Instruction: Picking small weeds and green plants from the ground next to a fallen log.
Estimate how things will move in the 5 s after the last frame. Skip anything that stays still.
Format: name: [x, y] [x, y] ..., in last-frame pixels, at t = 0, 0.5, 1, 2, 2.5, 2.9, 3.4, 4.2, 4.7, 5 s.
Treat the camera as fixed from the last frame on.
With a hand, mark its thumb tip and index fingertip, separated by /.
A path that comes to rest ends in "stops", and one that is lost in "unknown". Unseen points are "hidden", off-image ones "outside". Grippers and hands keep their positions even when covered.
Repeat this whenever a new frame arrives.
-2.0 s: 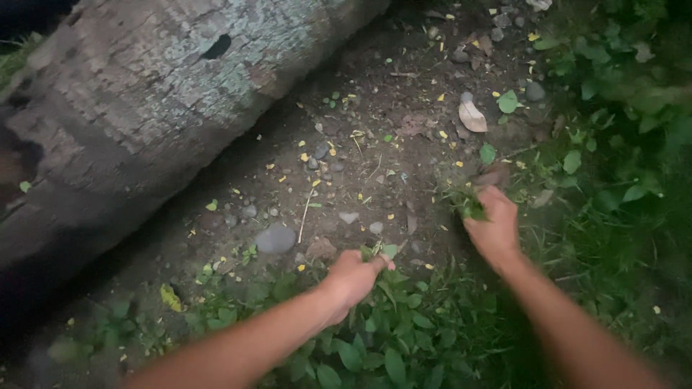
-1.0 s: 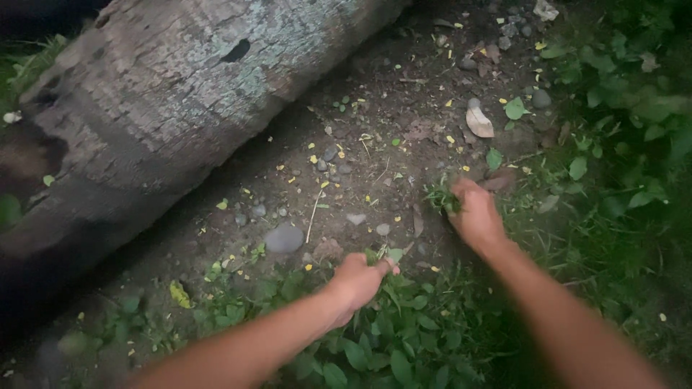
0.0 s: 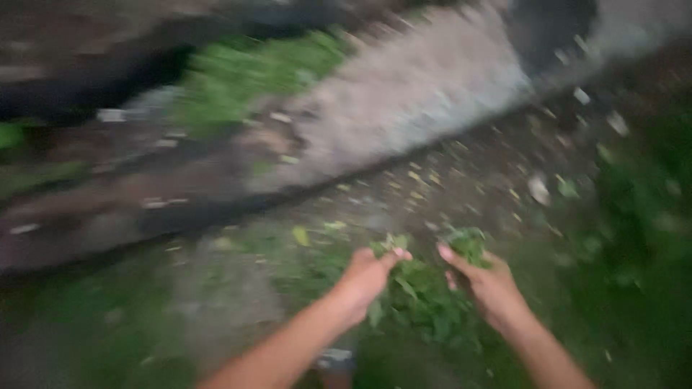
clump of grass and weeds: [467, 247] [224, 155] hidden hidden hidden hidden hidden hidden hidden hidden
bunch of leafy weeds: [394, 257] [163, 207] hidden hidden hidden hidden hidden hidden hidden hidden
left hand: [400, 251]/[406, 261] [122, 182]/[158, 189] [88, 178]/[109, 179] unknown
right hand: [448, 254]/[452, 257] [193, 173]/[231, 189] [186, 167]/[215, 155] unknown

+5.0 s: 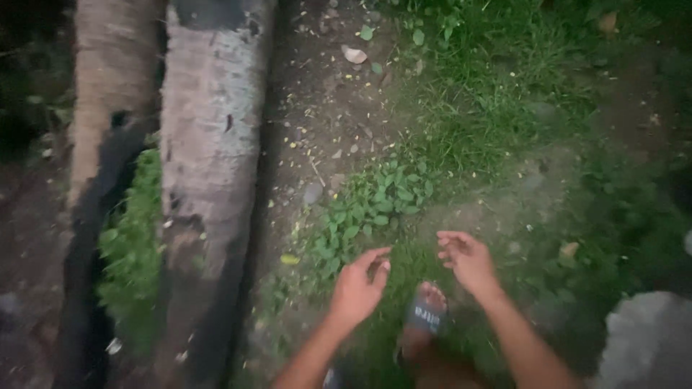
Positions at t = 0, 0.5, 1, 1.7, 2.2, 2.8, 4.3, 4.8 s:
small broad-leaved weed: [381, 203] [381, 203] [381, 203] [381, 203] [381, 203] [381, 203] [386, 185] [383, 187]
left hand: [386, 265]/[386, 250] [404, 215]/[404, 204] [405, 214]/[405, 206] [399, 217]/[399, 210] [392, 216]/[392, 210] [384, 216]/[385, 212] [381, 194]/[376, 196] [374, 200]/[373, 201]
right hand: [447, 246]/[440, 238] [442, 196]/[440, 189] [418, 192]/[416, 183] [409, 187]/[411, 180] [412, 185]/[414, 183] [413, 183]/[416, 181] [408, 202]/[417, 200] [398, 209]/[406, 207]

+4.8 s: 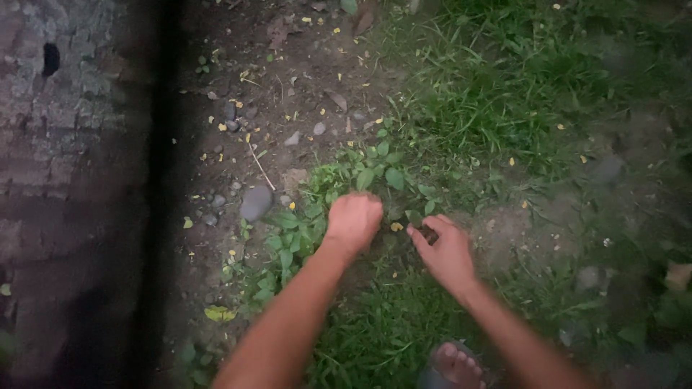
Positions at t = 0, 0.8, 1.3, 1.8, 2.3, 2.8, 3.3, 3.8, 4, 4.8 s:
small broad-leaved weed: [371, 188] [374, 184] [379, 189] [376, 193] [337, 218] [329, 218] [337, 225] [338, 234] [332, 236] [353, 222]
small leafy sprig: [390, 217] [390, 217] [390, 217] [390, 217] [390, 217] [346, 232] [359, 231] [363, 234] [363, 237] [388, 224]
left hand: [370, 216]/[368, 218] [376, 209]/[372, 214] [383, 212]/[375, 217] [378, 216]/[373, 220] [340, 244]/[339, 239] [338, 247]/[336, 244] [346, 244]/[340, 247] [350, 256]/[348, 259] [346, 253]/[344, 255] [352, 220]/[347, 219]
right hand: [409, 230]/[421, 227] [406, 231]/[418, 226] [406, 233]/[417, 225] [407, 234]/[418, 228] [394, 235]/[405, 229] [371, 233]/[369, 221] [385, 236]/[378, 224] [395, 241]/[383, 224] [397, 244]/[389, 232] [402, 214]/[397, 229]

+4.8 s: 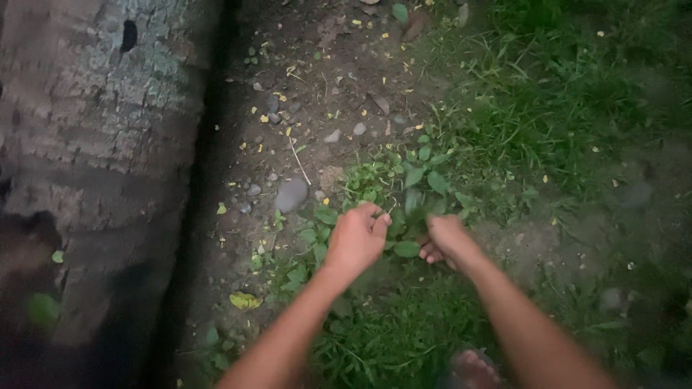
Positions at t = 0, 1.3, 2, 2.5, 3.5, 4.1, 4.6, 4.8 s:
small broad-leaved weed: [387, 218] [391, 237] [146, 294] hidden hidden hidden hidden hidden
small leafy sprig: [419, 224] [429, 250] [248, 271] hidden hidden hidden hidden hidden
left hand: [386, 217]/[379, 215] [388, 241]/[383, 242] [135, 298]/[159, 288] outside [158, 362]/[169, 341] [309, 287]/[315, 278] [320, 272]/[326, 264] [326, 264]/[330, 257]
right hand: [425, 216]/[418, 231] [429, 230]/[422, 238] [222, 255]/[236, 250] outside [296, 281]/[298, 269] [407, 256]/[394, 255] [387, 233]/[378, 245] [381, 240]/[373, 246]

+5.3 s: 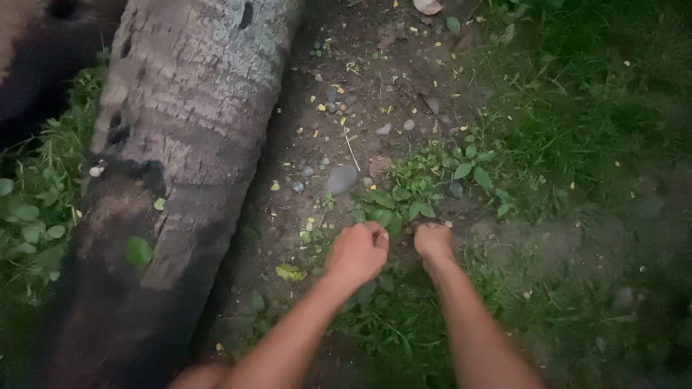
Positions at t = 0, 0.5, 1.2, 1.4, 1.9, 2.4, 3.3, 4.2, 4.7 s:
bunch of weeds with pale roots: [415, 229] [411, 231] [415, 229] [417, 229] [415, 223] [405, 226] [396, 229] [401, 218] [396, 217]
thin-stemmed leafy weed: [381, 202] [381, 202] [381, 202] [381, 202] [378, 185] [380, 190] [369, 202] [376, 217] [371, 214]
left hand: [383, 237]/[382, 237] [387, 240]/[386, 237] [396, 242]/[396, 232] [392, 208]/[391, 194] [383, 200]/[378, 205] [385, 198]/[378, 203] [373, 214]/[363, 217] [369, 228]/[373, 238] [365, 227]/[370, 235]
right hand: [417, 226]/[410, 227] [414, 225]/[410, 225] [421, 222]/[417, 220] [425, 219]/[418, 218] [425, 212]/[415, 215] [415, 214]/[406, 218] [401, 219]/[397, 221] [405, 203]/[398, 208] [399, 203]/[392, 204]

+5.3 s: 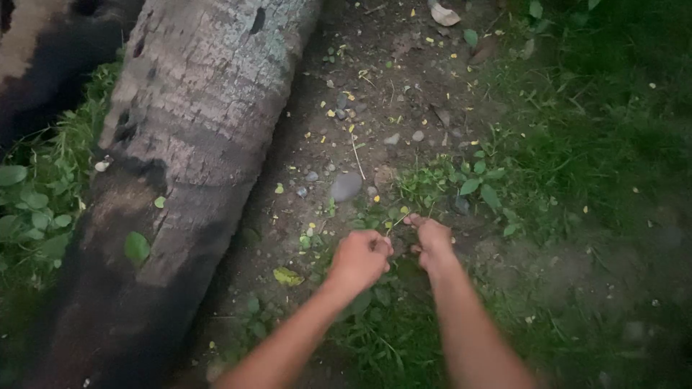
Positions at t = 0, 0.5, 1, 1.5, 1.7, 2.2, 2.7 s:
bunch of weeds with pale roots: [413, 232] [410, 242] [412, 227] [444, 256] [447, 253] stops
left hand: [388, 240]/[388, 253] [390, 233]/[393, 244] [409, 236]/[405, 243] [448, 241]/[450, 223] [446, 221]/[455, 193] [436, 203]/[430, 203] [435, 196]/[434, 197]
right hand: [413, 215]/[408, 219] [413, 228]/[404, 232] [411, 227]/[395, 232] [454, 242]/[444, 247] [454, 237]/[446, 238] stops

